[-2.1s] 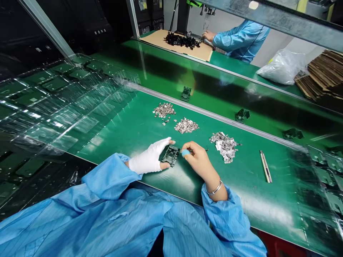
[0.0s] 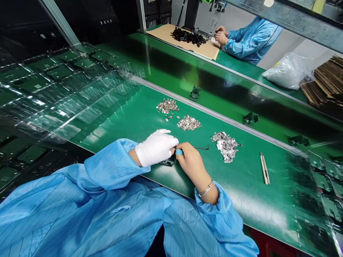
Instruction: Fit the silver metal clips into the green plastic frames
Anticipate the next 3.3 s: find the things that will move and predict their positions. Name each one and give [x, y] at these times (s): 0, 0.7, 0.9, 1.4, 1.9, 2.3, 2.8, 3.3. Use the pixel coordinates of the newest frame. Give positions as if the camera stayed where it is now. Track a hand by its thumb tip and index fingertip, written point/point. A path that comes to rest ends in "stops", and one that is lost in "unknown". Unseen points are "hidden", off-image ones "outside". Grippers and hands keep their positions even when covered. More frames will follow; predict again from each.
green plastic frame: [169, 158] [175, 148] [175, 149] [175, 150] [175, 149] [176, 148] [178, 147] [177, 150]
thin black L-shaped tool: [198, 148] [188, 145] [185, 147] [185, 144] [185, 146] [185, 148] [205, 151] [205, 151]
left hand: [173, 147]/[173, 148] [168, 153]/[172, 138] [167, 153]/[172, 139] [165, 154]/[172, 138] [166, 154]/[172, 138] [169, 152]/[174, 140] [173, 155]/[176, 134] [173, 156]/[177, 140]
right hand: [180, 153]/[175, 151] [193, 151]/[188, 148] [190, 153]/[184, 150] [191, 155]/[183, 150] [190, 158]/[183, 154] [190, 155]/[183, 151] [178, 158]/[176, 154] [221, 149]/[219, 148]

